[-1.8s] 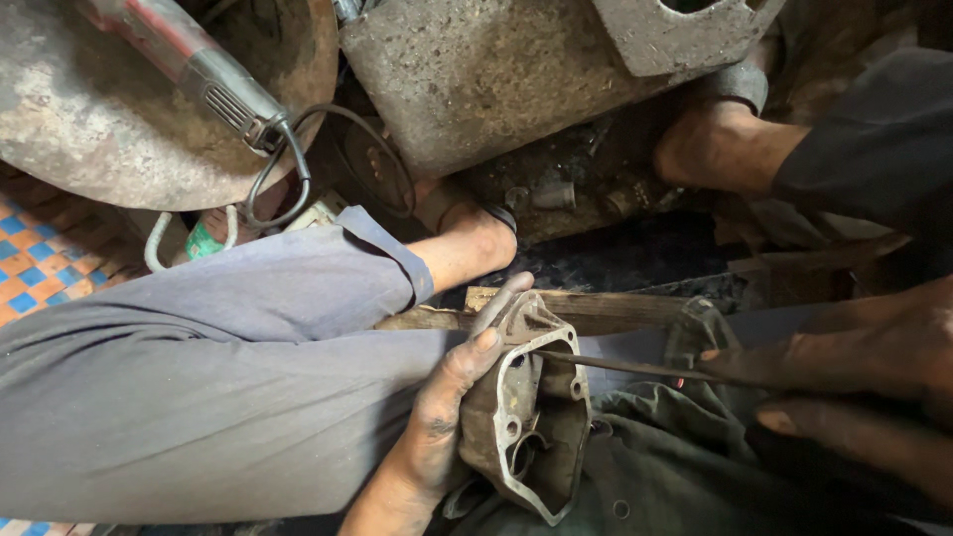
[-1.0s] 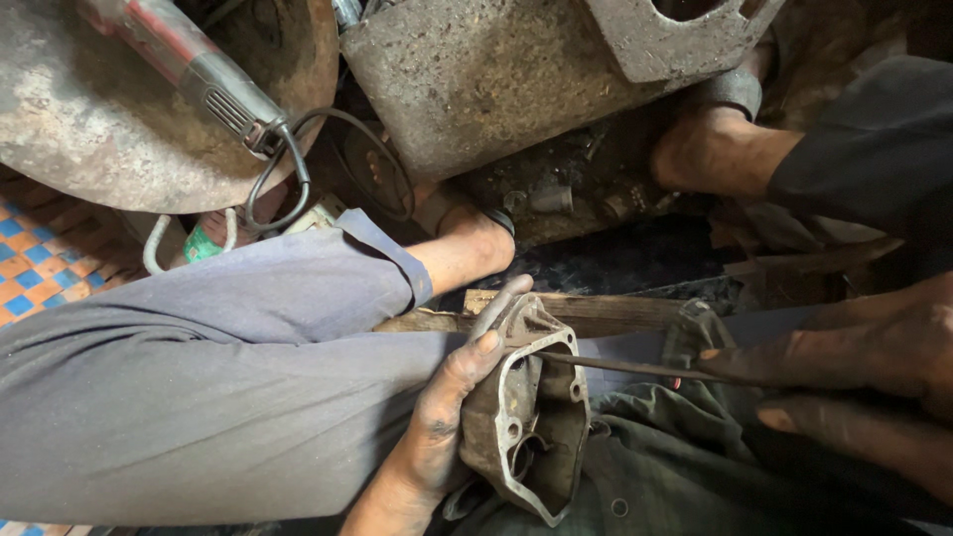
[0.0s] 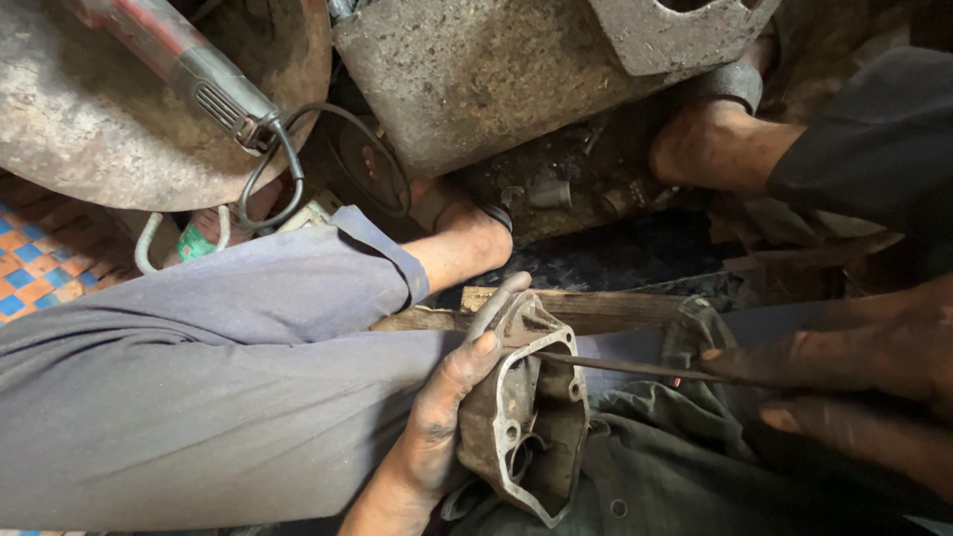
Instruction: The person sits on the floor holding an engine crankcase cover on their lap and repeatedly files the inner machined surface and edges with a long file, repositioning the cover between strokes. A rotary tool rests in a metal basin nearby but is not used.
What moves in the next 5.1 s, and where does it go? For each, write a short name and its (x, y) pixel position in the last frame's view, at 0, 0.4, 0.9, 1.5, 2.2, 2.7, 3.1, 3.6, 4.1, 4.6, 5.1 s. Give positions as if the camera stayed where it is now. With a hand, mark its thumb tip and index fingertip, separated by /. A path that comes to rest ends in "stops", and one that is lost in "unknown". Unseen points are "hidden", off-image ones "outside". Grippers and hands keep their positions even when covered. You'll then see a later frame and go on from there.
grey metal engine cover: (523, 411) (524, 410) (523, 412) (523, 413) (518, 414) (520, 415) (515, 415) (511, 410) (511, 413) (504, 405) (530, 375)
long thin file with dark handle: (715, 378) (718, 376) (718, 375) (718, 376) (712, 383) (680, 389) (664, 378) (703, 358) (698, 365) (734, 390) (845, 473)
left hand: (485, 335)/(526, 285) (485, 336)/(527, 284) (485, 336)/(527, 283) (483, 340)/(524, 286) (483, 350)/(519, 288) (492, 346)/(534, 297) (487, 336)/(535, 299) (466, 328)/(522, 293) (457, 339)/(519, 306) (448, 336)/(507, 303) (484, 304)/(547, 258)
right hand: (759, 427)/(709, 384) (761, 426)/(710, 383) (762, 424)/(710, 383) (764, 421)/(714, 380) (745, 427)/(690, 375) (749, 439)/(678, 390) (767, 421)/(678, 377) (720, 394)/(690, 342) (732, 366)/(744, 300) (750, 430)/(725, 353) (936, 436)/outside

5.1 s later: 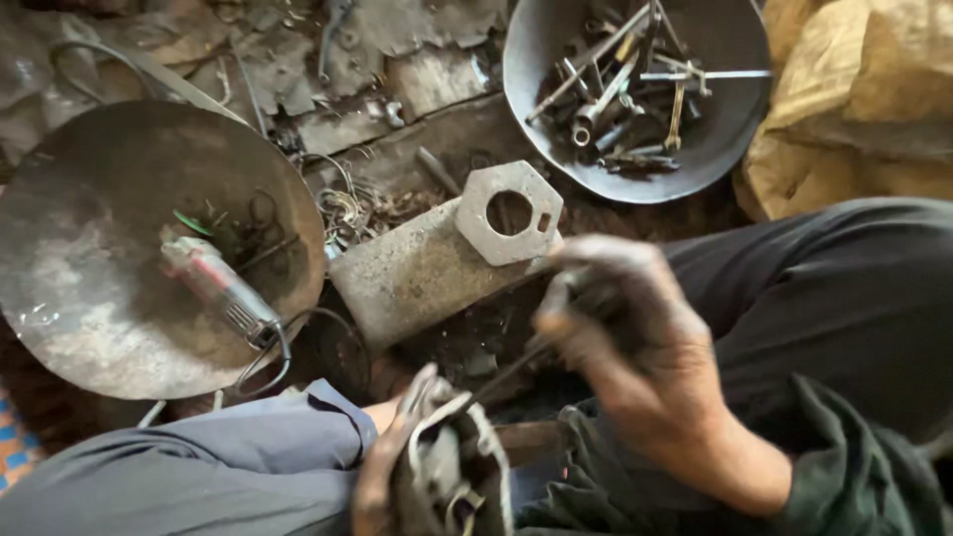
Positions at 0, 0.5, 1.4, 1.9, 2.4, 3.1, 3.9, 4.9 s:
grey metal engine cover: (451, 469) (463, 457) (464, 474) (454, 513) (463, 510) (463, 504) stops
long thin file with dark handle: (533, 353) (536, 391) (550, 377) (545, 416) (545, 422) (530, 418) (523, 417) (531, 406)
left hand: (409, 405)/(454, 372) (394, 413)/(444, 377) (392, 438)/(437, 379) (371, 493)/(419, 437) (385, 498)/(409, 421) (383, 486)/(413, 419) (372, 477)/(413, 416) (381, 474)/(427, 412)
right hand: (551, 322)/(552, 269) (587, 365)/(579, 297) (555, 365)/(616, 279) (552, 411)/(628, 352) (547, 419)/(630, 345) (532, 401)/(607, 332) (525, 411)/(581, 322) (529, 400)/(575, 315)

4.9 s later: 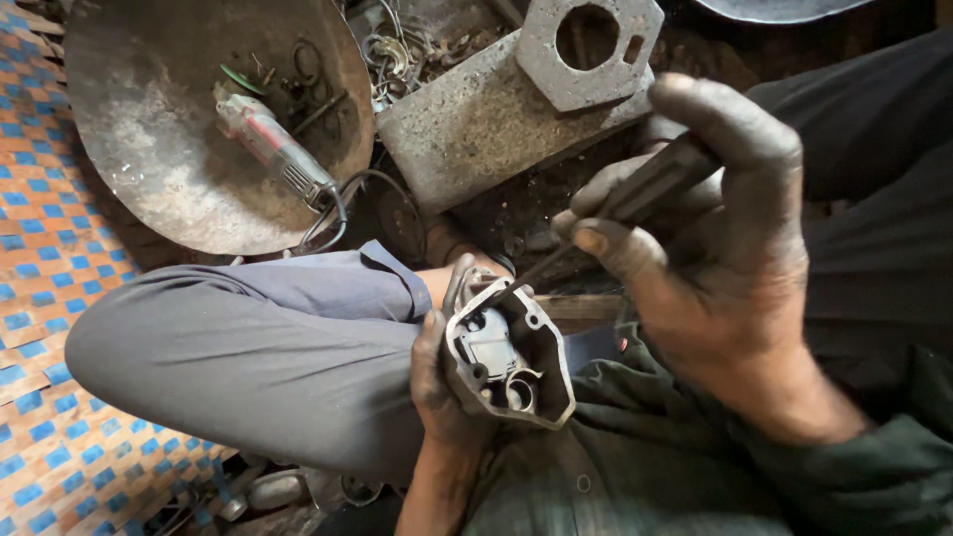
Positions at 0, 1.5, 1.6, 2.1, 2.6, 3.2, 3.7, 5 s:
long thin file with dark handle: (588, 234) (608, 224) (608, 225) (611, 225) (616, 222) (616, 222) (602, 232) (603, 239)
left hand: (424, 317)/(475, 263) (439, 305)/(476, 250) stops
right hand: (587, 228)/(667, 102) (613, 218)/(722, 106) (607, 216)/(722, 104) (611, 209)/(725, 107) (618, 201)/(729, 104) (618, 204)/(730, 92) (661, 191)/(704, 90) (665, 197)/(683, 119)

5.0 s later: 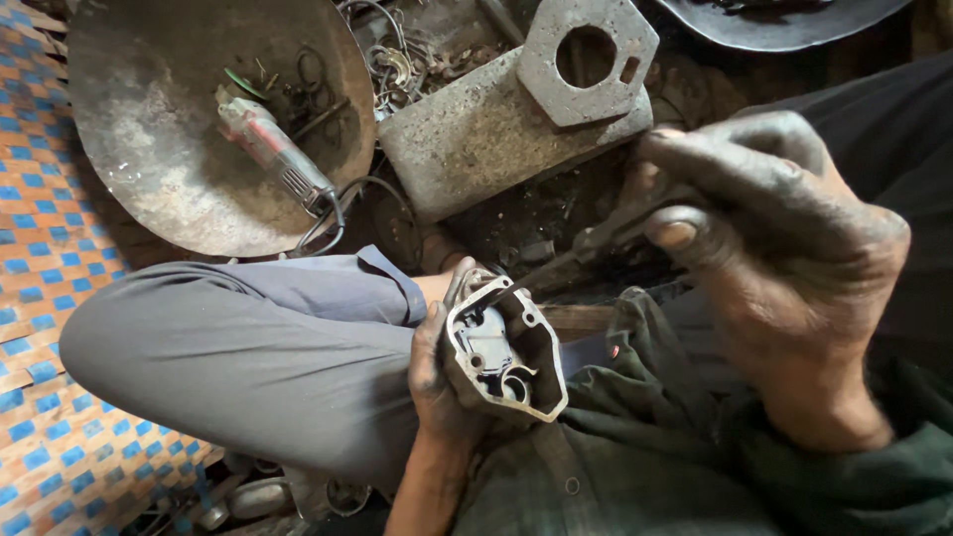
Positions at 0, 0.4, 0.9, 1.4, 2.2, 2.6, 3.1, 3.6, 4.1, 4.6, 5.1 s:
long thin file with dark handle: (593, 246) (589, 245) (607, 236) (601, 234) (597, 225) (602, 227) (604, 227) (598, 231) (589, 252) (600, 227) (599, 225)
right hand: (651, 207)/(669, 136) (624, 222)/(646, 145) (616, 227)/(742, 103) (603, 229)/(721, 116) (604, 214)/(701, 106) (610, 213)/(720, 103) (615, 212)/(720, 116) (612, 217)/(704, 121) (665, 225)/(669, 151) (613, 217)/(708, 93) (599, 212)/(713, 98)

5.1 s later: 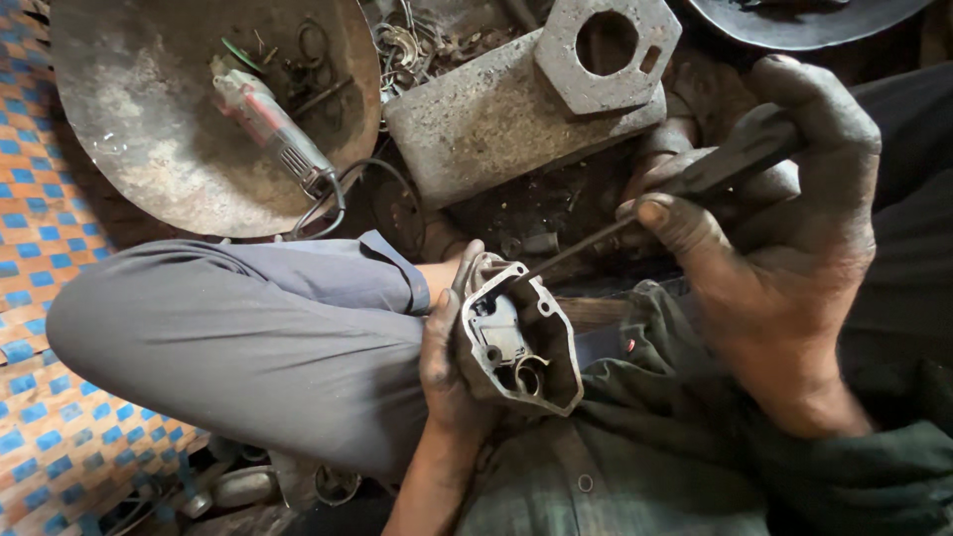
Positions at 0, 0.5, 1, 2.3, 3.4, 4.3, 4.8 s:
long thin file with dark handle: (637, 214) (632, 216) (635, 227) (632, 224) (667, 215) (630, 216) (637, 215)
right hand: (637, 201)/(770, 86) (672, 213)/(744, 102) (728, 215)/(748, 108) (768, 205)/(754, 131) (701, 207)/(806, 130) (657, 206)/(761, 66) (658, 199)/(768, 106)

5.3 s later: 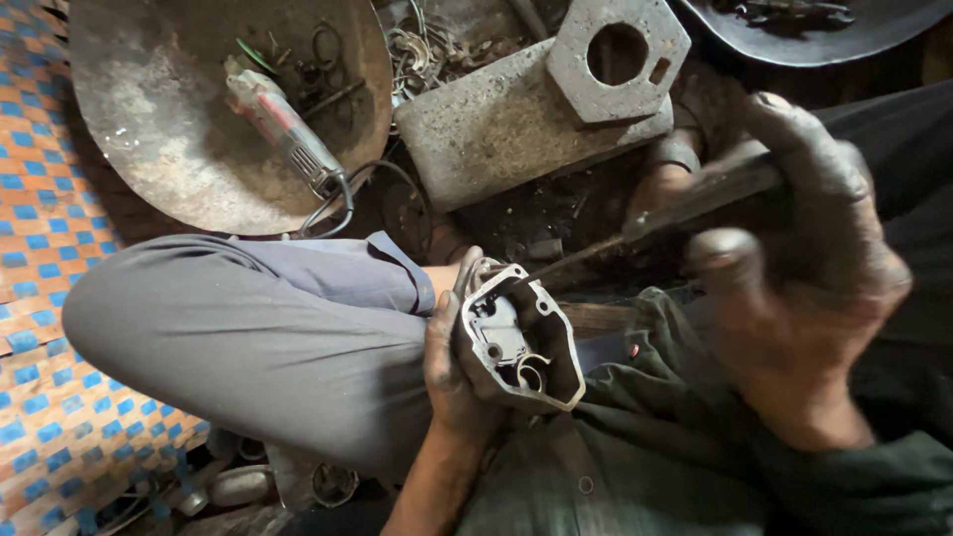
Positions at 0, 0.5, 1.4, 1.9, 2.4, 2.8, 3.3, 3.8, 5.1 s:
grey metal engine cover: (520, 337) (518, 336) (518, 337) (531, 341) (530, 337) (539, 340) (548, 361) (542, 343) (546, 337)
long thin file with dark handle: (634, 232) (636, 238) (654, 238) (667, 261) (723, 266) (712, 268) (709, 279) (738, 278) (808, 335)
left hand: (443, 300)/(478, 252) (437, 298)/(481, 251) (440, 297)/(480, 252) (463, 298)/(488, 249) (465, 300)/(491, 242) (470, 290)/(503, 244) (478, 284)/(536, 260) (481, 273)/(523, 249) (493, 260)/(541, 252)
right hand: (687, 221)/(765, 138) (730, 202)/(745, 136) (736, 175)/(726, 156) (737, 283)/(699, 250) (781, 287)/(759, 236) (780, 297)/(753, 248) (776, 300)/(741, 257) (800, 285)/(776, 245) (866, 331)/(859, 315)

